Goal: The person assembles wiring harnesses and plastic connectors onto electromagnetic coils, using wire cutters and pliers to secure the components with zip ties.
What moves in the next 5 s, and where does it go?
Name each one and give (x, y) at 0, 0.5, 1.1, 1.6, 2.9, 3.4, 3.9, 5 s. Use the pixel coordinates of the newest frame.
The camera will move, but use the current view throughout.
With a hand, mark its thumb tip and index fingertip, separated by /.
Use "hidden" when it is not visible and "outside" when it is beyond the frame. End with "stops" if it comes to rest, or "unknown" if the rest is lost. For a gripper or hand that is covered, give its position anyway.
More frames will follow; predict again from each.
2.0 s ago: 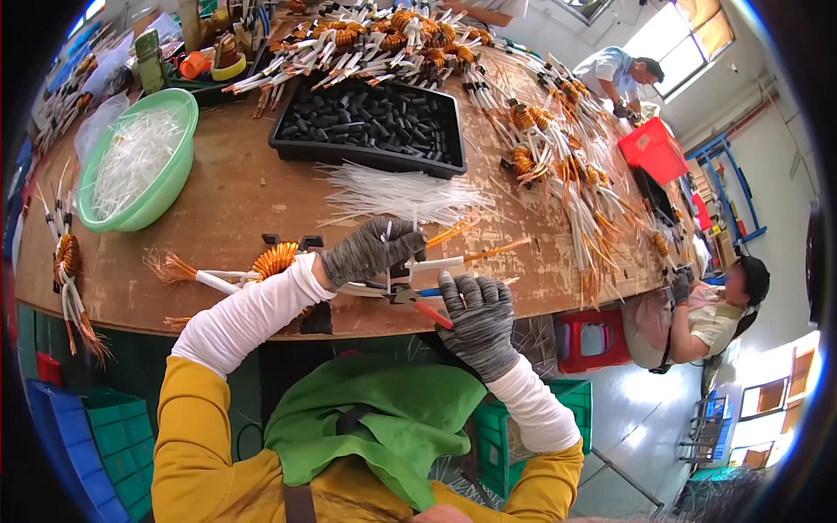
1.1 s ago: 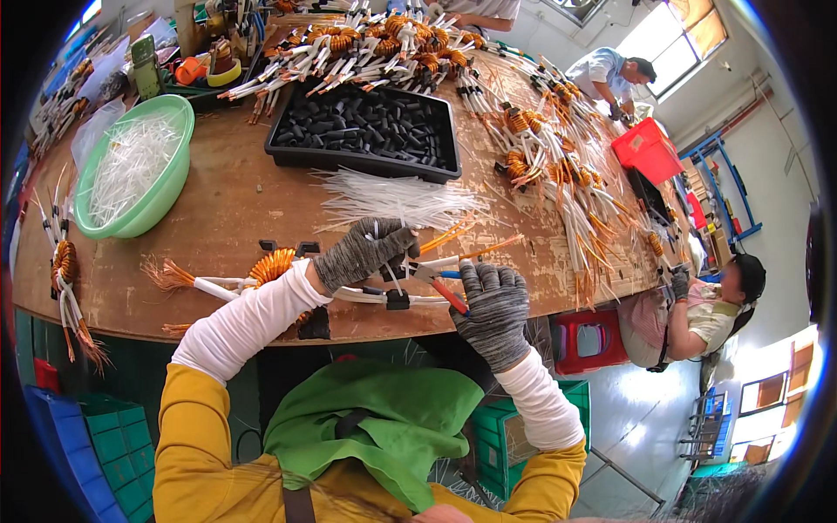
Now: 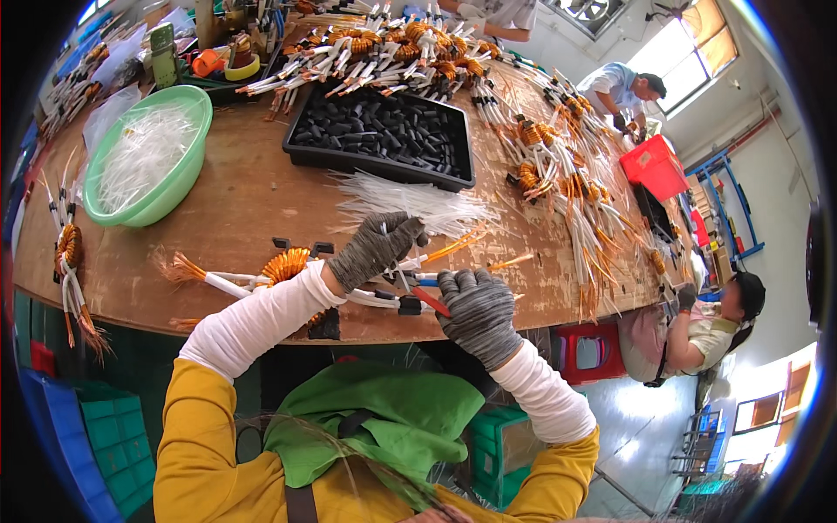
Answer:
copper toroidal coil with white leads: (288, 267) (288, 267) (288, 267) (303, 290) (211, 400) (35, 231) (66, 212) (59, 223)
red and blue wire cutters: (425, 290) (561, 286) (529, 283) stops
white zip tie offcuts: (386, 230) (212, 103) hidden hidden hidden hidden hidden hidden
left hand: (422, 224)/(425, 240) (228, 117)/(230, 95) (252, 278)/(257, 225) (264, 328)/(264, 265) (245, 373)/(222, 360) (56, 262)/(47, 257) (81, 230)/(80, 229) (234, 295)/(231, 281)
right hand: (447, 310)/(451, 276) (547, 298)/(564, 279) (543, 283)/(556, 275) (431, 311)/(443, 243) (381, 321)/(383, 306) (366, 320)/(360, 304) (388, 316)/(390, 305) (417, 312)/(410, 296)

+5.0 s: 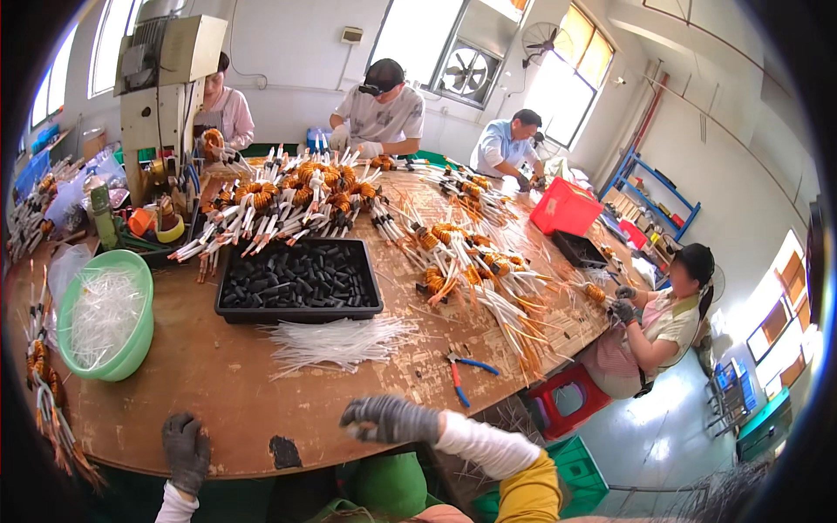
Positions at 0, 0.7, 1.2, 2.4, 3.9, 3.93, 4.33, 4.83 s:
copper toroidal coil with white leads: (487, 259) (457, 250) (469, 260) (486, 238) (262, 497) (253, 493) (197, 431) (203, 399)
left hand: (204, 440)/(199, 428) (186, 446)/(187, 439) (197, 441)/(191, 431) (200, 441)/(196, 432) (189, 436)/(193, 438) (178, 435)/(185, 437) (141, 419)/(140, 413) (258, 435)/(248, 404)
right hand: (358, 428)/(349, 417) (478, 255)/(487, 253) (531, 298)/(536, 289) (521, 255)/(533, 253) (374, 487)/(376, 470) (367, 484)/(372, 466) (320, 445)/(320, 421) (354, 429)/(337, 401)

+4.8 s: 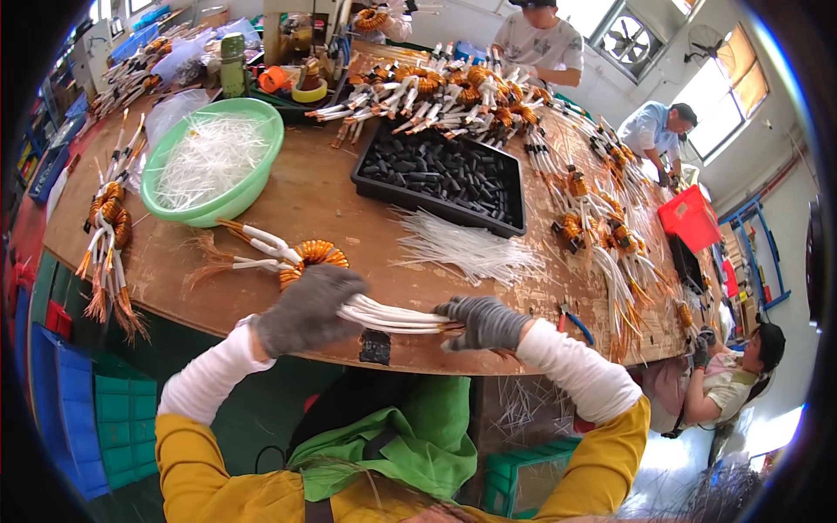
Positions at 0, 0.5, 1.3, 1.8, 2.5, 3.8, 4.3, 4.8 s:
copper toroidal coil with white leads: (315, 265) (312, 266) (334, 296) (339, 299) (350, 307) (354, 298) (347, 300) (343, 300)
left hand: (360, 320)/(362, 284) (397, 332)/(391, 311) (433, 340)/(425, 348) (430, 344)/(427, 352) (444, 349)/(441, 356) (442, 341)/(434, 348) (438, 336)/(430, 339) (440, 351)/(436, 347)
right hand: (452, 343)/(445, 308) (559, 374)/(564, 351) (435, 358)/(437, 340) (444, 351)/(445, 340) (459, 360)/(474, 346) (603, 331)/(603, 332) (442, 387)/(450, 383) (444, 359)/(461, 339)

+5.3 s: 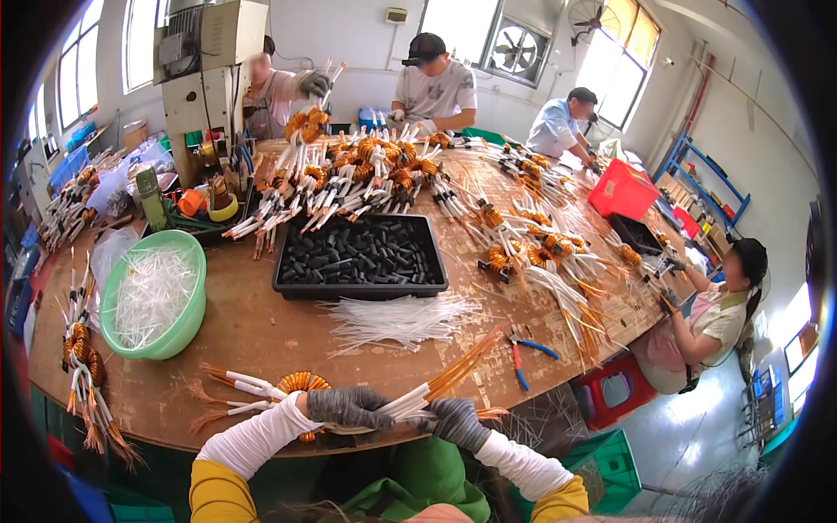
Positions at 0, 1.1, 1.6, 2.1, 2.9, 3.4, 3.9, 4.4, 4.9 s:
copper toroidal coil with white leads: (305, 399) (312, 398) (308, 399) (314, 401) (321, 408) (318, 406) (315, 406) (314, 403) (309, 396)
handful of black connector sleeves: hidden hidden hidden hidden hidden (401, 249) (404, 243) (421, 239) (555, 383)
left hand: (395, 424)/(398, 428) (394, 416)/(389, 425) (399, 418)/(399, 425) (415, 426)/(406, 428) (416, 436)/(413, 427) (411, 435)/(408, 426) (413, 435)/(411, 426) (412, 435)/(403, 426) (403, 423)/(401, 422)
right hand: (416, 424)/(428, 410) (426, 431)/(436, 407) (448, 419)/(465, 407) (526, 270)/(539, 276) (381, 272)/(389, 248) (389, 242)/(392, 243) (412, 217)/(403, 227) (412, 208)/(415, 222) (562, 351)/(554, 352)

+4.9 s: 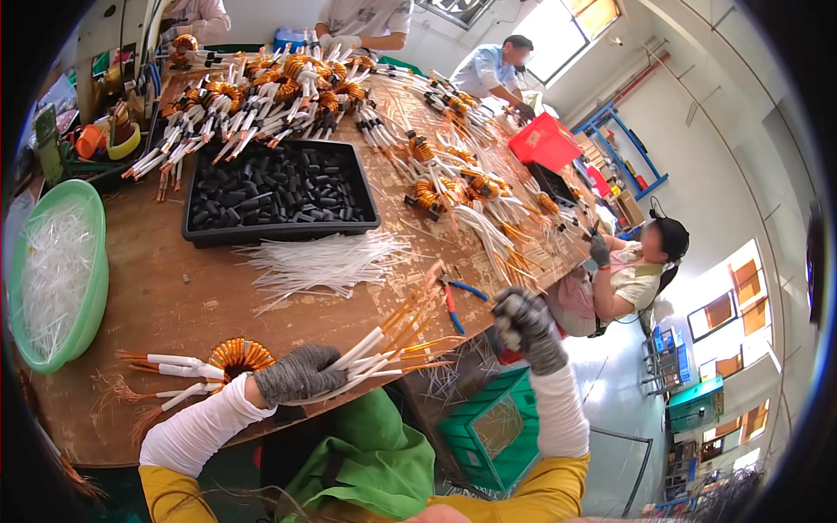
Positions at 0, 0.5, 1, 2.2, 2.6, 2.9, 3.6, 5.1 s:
handful of black connector sleeves: (506, 329) (472, 333) (466, 328) (465, 341) (461, 353) (431, 378) (380, 416) (479, 330)
black connector sleeve: hidden hidden hidden (457, 325) (446, 342) (406, 366) (353, 402) (337, 399)
right hand: (514, 298)/(501, 298) (481, 301)/(470, 312) (477, 292)/(465, 309) (470, 319)/(459, 322) (458, 331)/(450, 333) (423, 361)/(414, 359) (364, 409)/(364, 394) (490, 287)/(467, 295)

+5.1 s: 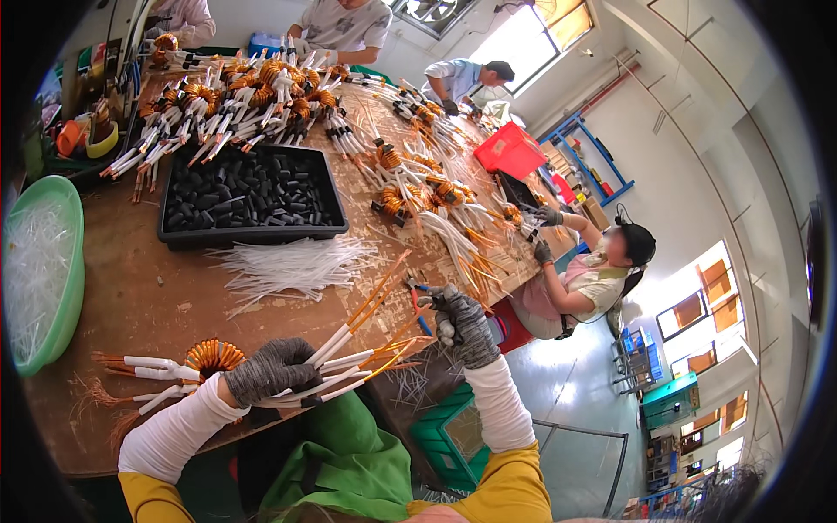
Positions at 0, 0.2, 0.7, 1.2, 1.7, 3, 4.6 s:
handful of black connector sleeves: (446, 329) (444, 329) (435, 335) (440, 340) (420, 363) (342, 418) (334, 323)
black connector sleeve: hidden hidden (410, 314) (413, 315) (399, 342) (307, 396) (304, 394)
right hand: (456, 288)/(433, 296) (454, 288)/(432, 297) (445, 293)/(420, 299) (444, 306)/(425, 306) (418, 333)/(406, 332) (317, 390)/(314, 391) (346, 277)/(330, 285)

